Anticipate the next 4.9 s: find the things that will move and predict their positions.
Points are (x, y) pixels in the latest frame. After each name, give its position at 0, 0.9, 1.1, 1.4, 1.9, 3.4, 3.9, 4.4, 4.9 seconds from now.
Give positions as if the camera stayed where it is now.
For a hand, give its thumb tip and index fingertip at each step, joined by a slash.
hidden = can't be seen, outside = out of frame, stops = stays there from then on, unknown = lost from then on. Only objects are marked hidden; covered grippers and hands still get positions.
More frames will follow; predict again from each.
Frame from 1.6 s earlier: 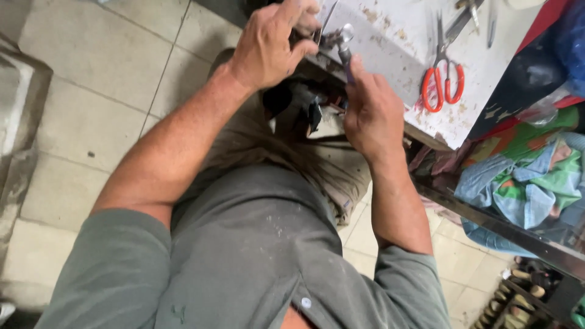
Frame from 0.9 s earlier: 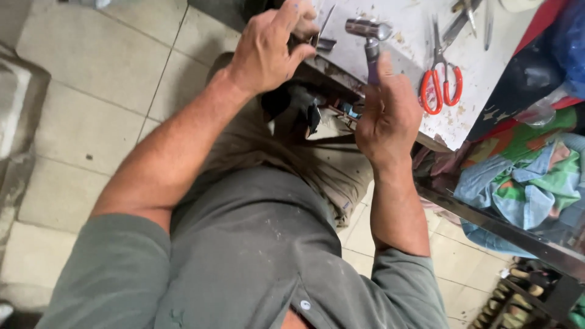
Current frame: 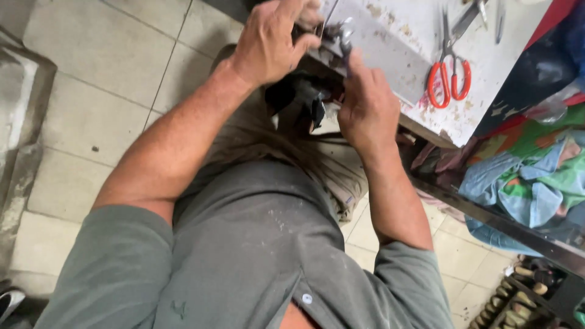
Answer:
small hammer with purple handle: (346, 51) (371, 58) (468, 84) (468, 94) (465, 103) stops
brass buckle with short dark strap: (319, 32) (307, 30) (300, 30) (335, 67) (364, 104) hidden hidden outside outside
left hand: (323, 40)/(313, 5) (317, 34)/(316, 6) (312, 44)/(313, 17) (346, 80)/(355, 49) (369, 137)/(392, 98) unknown
right hand: (359, 73)/(359, 47) (385, 85)/(395, 54) (459, 106)/(479, 84) (469, 112)/(483, 94) (383, 120)/(396, 119) (439, 98)/(442, 96) (457, 100)/(479, 91) outside outside

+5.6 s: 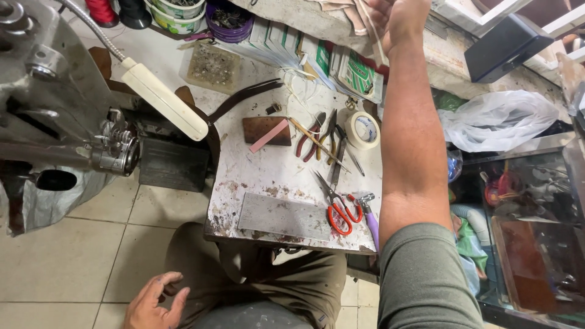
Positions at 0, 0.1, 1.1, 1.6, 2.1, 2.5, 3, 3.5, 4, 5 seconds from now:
small hammer with purple handle: (371, 218) (371, 218) (371, 218) (368, 218) (364, 247) (351, 252) (334, 241) (330, 239) (329, 238) (336, 233)
left hand: (184, 288)/(180, 275) (185, 288)/(181, 276) (296, 223)/(298, 227) (307, 228)/(304, 223) (306, 230)/(302, 222) (307, 230)/(293, 232) (308, 227)/(294, 236) (299, 230)/(296, 238) (296, 230)/(295, 239) (297, 227)/(287, 239)
right hand: (367, 11)/outside (364, 15)/(365, 4) (311, 234)/(317, 228) (372, 235)/(376, 227) (370, 255)/(374, 251) (359, 270)/(358, 255) (338, 262)/(341, 244) (334, 257)/(335, 241) (332, 256)/(332, 242) (336, 253)/(338, 238)

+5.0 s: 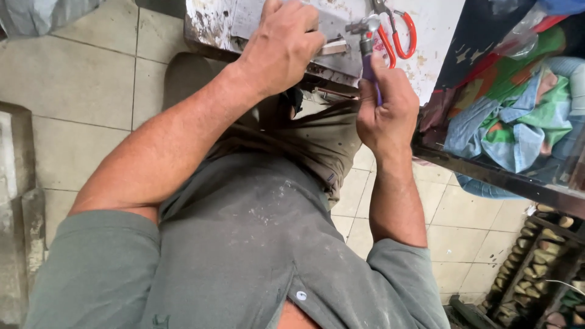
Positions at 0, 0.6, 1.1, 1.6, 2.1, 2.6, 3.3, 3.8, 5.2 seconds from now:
small hammer with purple handle: (368, 61) (353, 66) (350, 70) (354, 66) (344, 67) (342, 62) (331, 65) (344, 67) (364, 91)
narrow beige and brown leather strip: (333, 48) (330, 52) (327, 56) (324, 50) (322, 51) (322, 49) (319, 51) (316, 52) (330, 24)
left hand: (314, 38)/(298, 56) (308, 39)/(297, 56) (310, 42)/(294, 54) (298, 35)/(287, 53) (295, 34)/(284, 54) (298, 47)/(287, 57) (309, 52)/(302, 6) (307, 53)/(297, 11) (331, 44)/(304, 49)
right hand: (363, 82)/(371, 57) (357, 85)/(362, 62) (353, 87)/(356, 64) (350, 85)/(354, 61) (344, 86)/(346, 63) (343, 87)/(345, 64) (337, 88)/(336, 64) (351, 86)/(348, 69) (362, 107)/(373, 86)

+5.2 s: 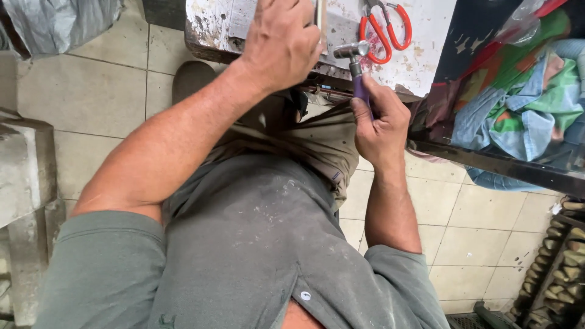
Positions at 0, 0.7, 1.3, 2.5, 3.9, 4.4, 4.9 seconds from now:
small hammer with purple handle: (357, 80) (350, 72) (354, 65) (350, 58) (341, 54) (344, 58) (344, 59)
narrow beige and brown leather strip: (321, 18) (321, 41) (328, 40) (324, 41) (315, 41) (324, 40) (323, 41)
left hand: (324, 38)/(297, 44) (318, 46)/(310, 45) (314, 31)/(302, 48) (303, 32)/(293, 49) (296, 37)/(280, 53) (299, 34)/(288, 48) (300, 33)/(286, 50)
right hand: (357, 98)/(366, 76) (349, 89)/(357, 66) (354, 83)/(361, 58) (350, 75)/(352, 53) (342, 75)/(343, 56) (348, 74)/(351, 51) (345, 78)/(344, 57)

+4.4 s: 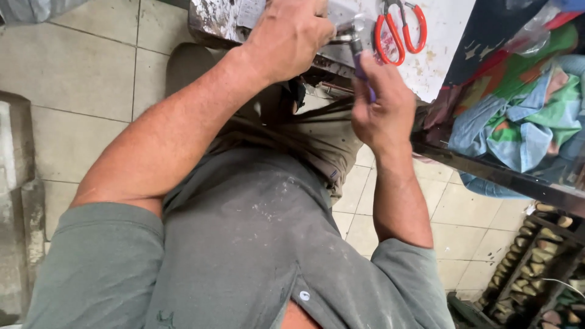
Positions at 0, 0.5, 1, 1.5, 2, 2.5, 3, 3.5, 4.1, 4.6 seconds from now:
small hammer with purple handle: (359, 60) (359, 61) (353, 58) (348, 64) (343, 63) (342, 62) (337, 58) (364, 62) (438, 31) (435, 57)
narrow beige and brown leather strip: (339, 38) (339, 40) (332, 39) (327, 44) (328, 43) (329, 41) (324, 43) (334, 38) (312, 36) (308, 93)
left hand: (313, 30)/(301, 44) (314, 28)/(298, 46) (307, 31)/(290, 48) (302, 31)/(283, 48) (297, 34)/(277, 50) (305, 48)/(295, 45) (312, 44)/outside (316, 41)/outside (295, 37)/(301, 37) (290, 78)/(302, 78)
right hand: (362, 77)/(368, 54) (357, 81)/(360, 59) (354, 82)/(357, 60) (350, 83)/(352, 59) (346, 84)/(347, 61) (342, 86)/(343, 63) (341, 81)/(340, 62) (369, 77)/(372, 58) (433, 53)/(441, 29) (324, 100)/(326, 95)

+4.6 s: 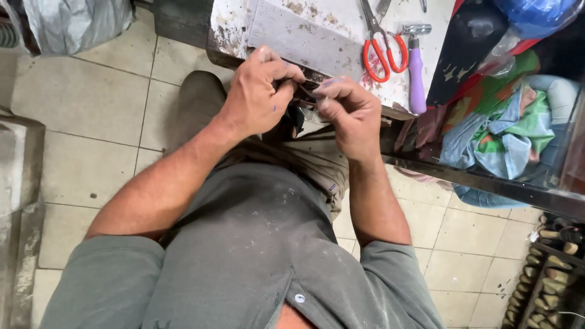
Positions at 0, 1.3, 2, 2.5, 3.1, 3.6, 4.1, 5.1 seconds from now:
red-handled scissors: (377, 31) (377, 31) (377, 31) (380, 33) (410, 35) (365, 27) (317, 18) outside
narrow beige and brown leather strip: (307, 92) (297, 133) (284, 93) (251, 50) (251, 63) (273, 97) (271, 61) (284, 22)
left hand: (291, 81)/(302, 81) (298, 142)/(297, 128) (283, 100)/(276, 86) (246, 58)/(240, 46) (250, 74)/(241, 49) (266, 119)/(263, 82) (265, 114)/(249, 72) (276, 40)/(255, 8)
right hand: (321, 98)/(323, 93) (298, 142)/(312, 136) (316, 105)/(329, 92) (386, 62)/(390, 48) (369, 57)/(397, 14) unknown

